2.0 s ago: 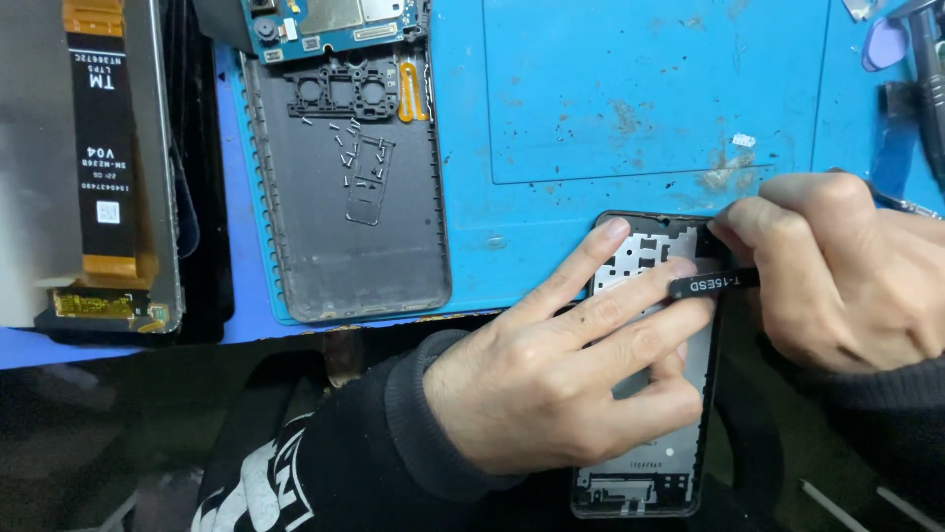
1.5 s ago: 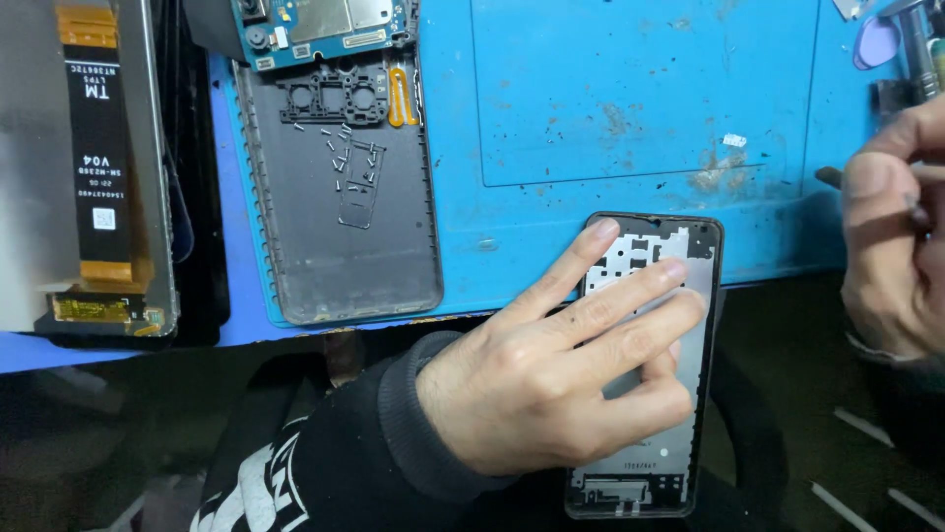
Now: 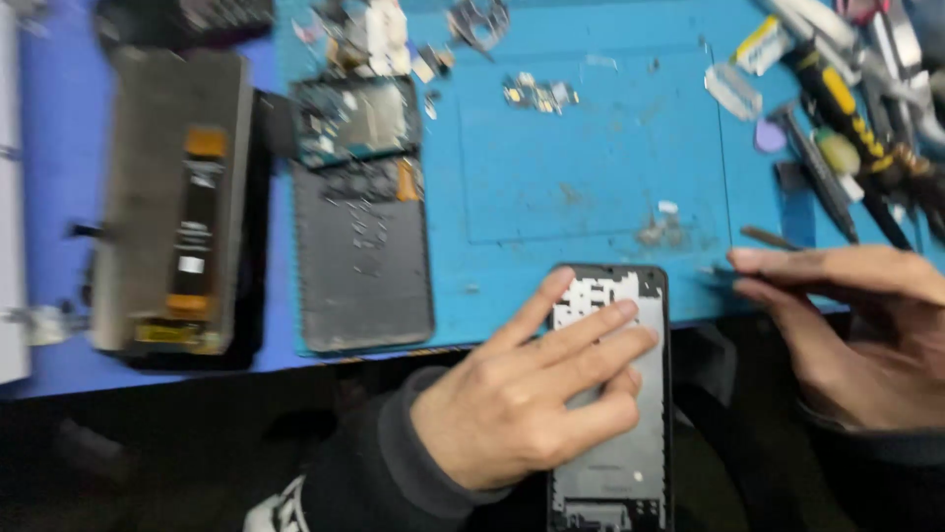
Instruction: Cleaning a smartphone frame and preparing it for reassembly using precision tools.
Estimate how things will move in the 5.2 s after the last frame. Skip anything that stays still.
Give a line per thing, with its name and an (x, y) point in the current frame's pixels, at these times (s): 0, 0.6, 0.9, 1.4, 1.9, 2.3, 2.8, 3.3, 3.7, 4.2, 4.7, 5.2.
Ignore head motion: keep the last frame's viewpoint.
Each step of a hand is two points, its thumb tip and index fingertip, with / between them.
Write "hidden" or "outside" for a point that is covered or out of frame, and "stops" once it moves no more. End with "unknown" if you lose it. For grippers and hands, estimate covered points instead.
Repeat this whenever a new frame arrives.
black curved tweezers: (768, 276) (703, 269) (693, 261) (691, 258) (694, 262) (699, 268) (699, 263) (887, 203) (827, 200) stops
flat metal pry tool: (786, 244) (786, 244) (786, 244) (786, 244) (786, 244) (786, 244) (786, 244) (786, 244) (846, 248) (843, 271) (840, 295) (734, 243)
left hand: (625, 389)/(618, 393) (604, 358)/(585, 374) (595, 353)/(580, 374) (595, 349)/(577, 373) (597, 356)/(577, 376) (597, 355)/(575, 379) (601, 353)/(579, 378) (613, 365)/(597, 374) (619, 373)/(612, 374) (619, 369)/(607, 375) (620, 365)/(604, 377) (610, 349)/(591, 368)
right hand: (750, 280)/(775, 277) (725, 273)/(705, 275) (748, 272)/(765, 271) (738, 270)/(747, 283) (746, 271)/(749, 283) (751, 276)/(743, 276) (753, 276)/(740, 277) (920, 262)/(921, 253) (902, 289)/(885, 257) unknown

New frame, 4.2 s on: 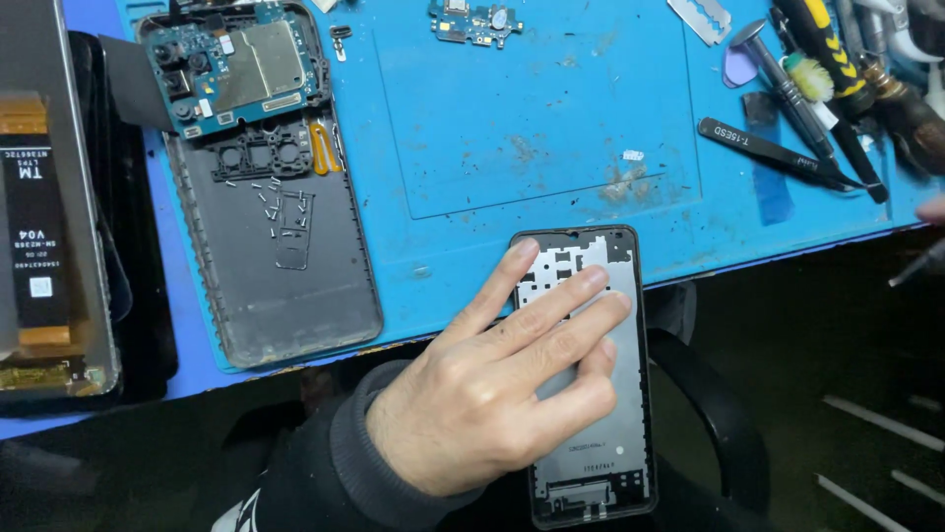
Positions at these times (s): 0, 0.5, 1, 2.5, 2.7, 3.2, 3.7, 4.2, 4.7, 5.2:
flat metal pry tool: (815, 231) (821, 256) (789, 243) (669, 234) (642, 231) (675, 241) (687, 247) (690, 248) (671, 237) (688, 238)
left hand: (590, 363)/(577, 371) (590, 359)/(574, 375) (578, 342)/(560, 367) (579, 342)/(558, 369) (572, 339)/(556, 369) (568, 346)/(551, 382) (566, 353)/(544, 385) stops

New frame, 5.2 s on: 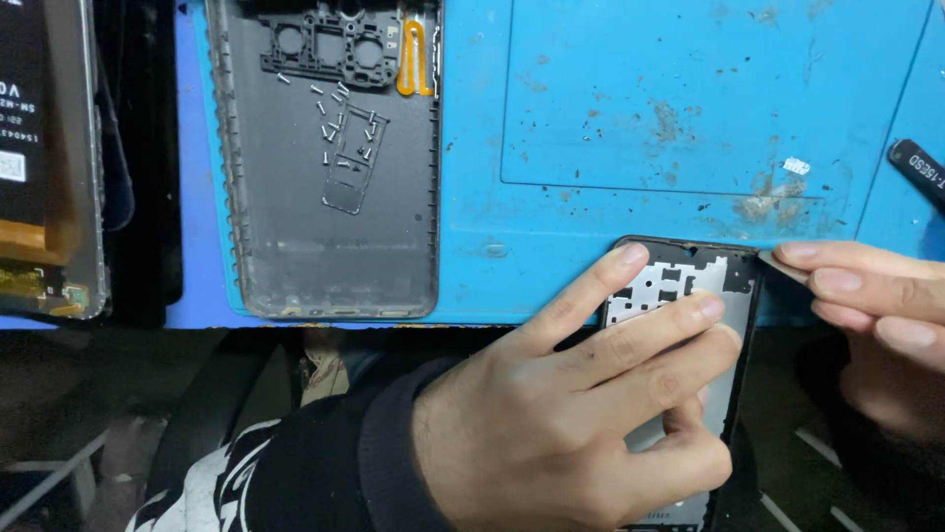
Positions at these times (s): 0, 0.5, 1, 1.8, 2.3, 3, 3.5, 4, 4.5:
flat metal pry tool: (802, 276) (776, 272) (790, 273) (847, 252) (886, 257) (777, 263) (761, 261) (778, 260) (769, 261)
left hand: (664, 408)/(629, 444) (667, 411)/(627, 452) (660, 412)/(625, 444) (666, 406)/(636, 446) (667, 395)/(641, 426) (668, 398)/(646, 423) (661, 394)/(642, 427) (662, 395)/(637, 432) (651, 387)/(618, 431)
right hand: (886, 319)/(861, 287) (861, 323)/(793, 276) (877, 318)/(814, 275) (878, 259)/(864, 267) (856, 230)/(880, 213) (831, 261)/(808, 264) (808, 284)/(832, 292) (875, 289)/(813, 269) (799, 268)/(802, 286)

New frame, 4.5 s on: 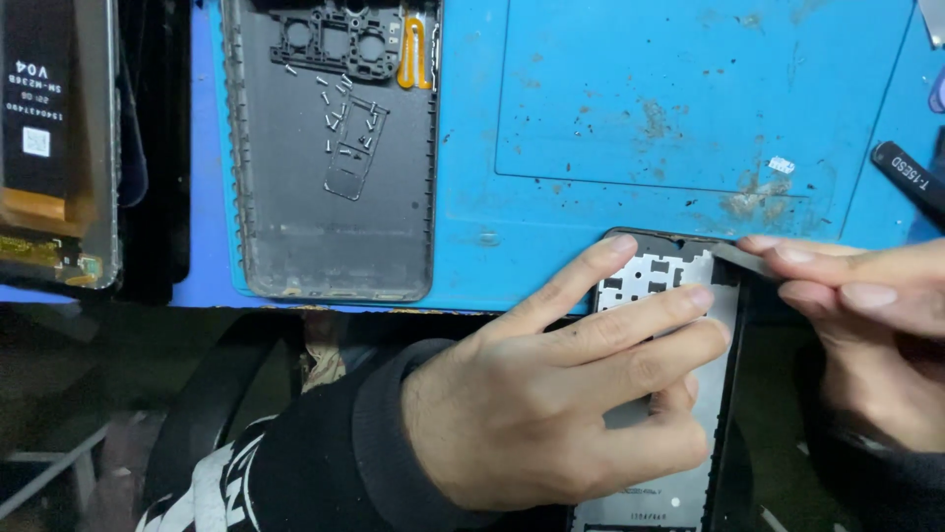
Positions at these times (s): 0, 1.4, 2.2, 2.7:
right hand: (804, 279)/(807, 297) (833, 281)/(810, 301) (828, 266)/(803, 285) (818, 257)/(795, 274)

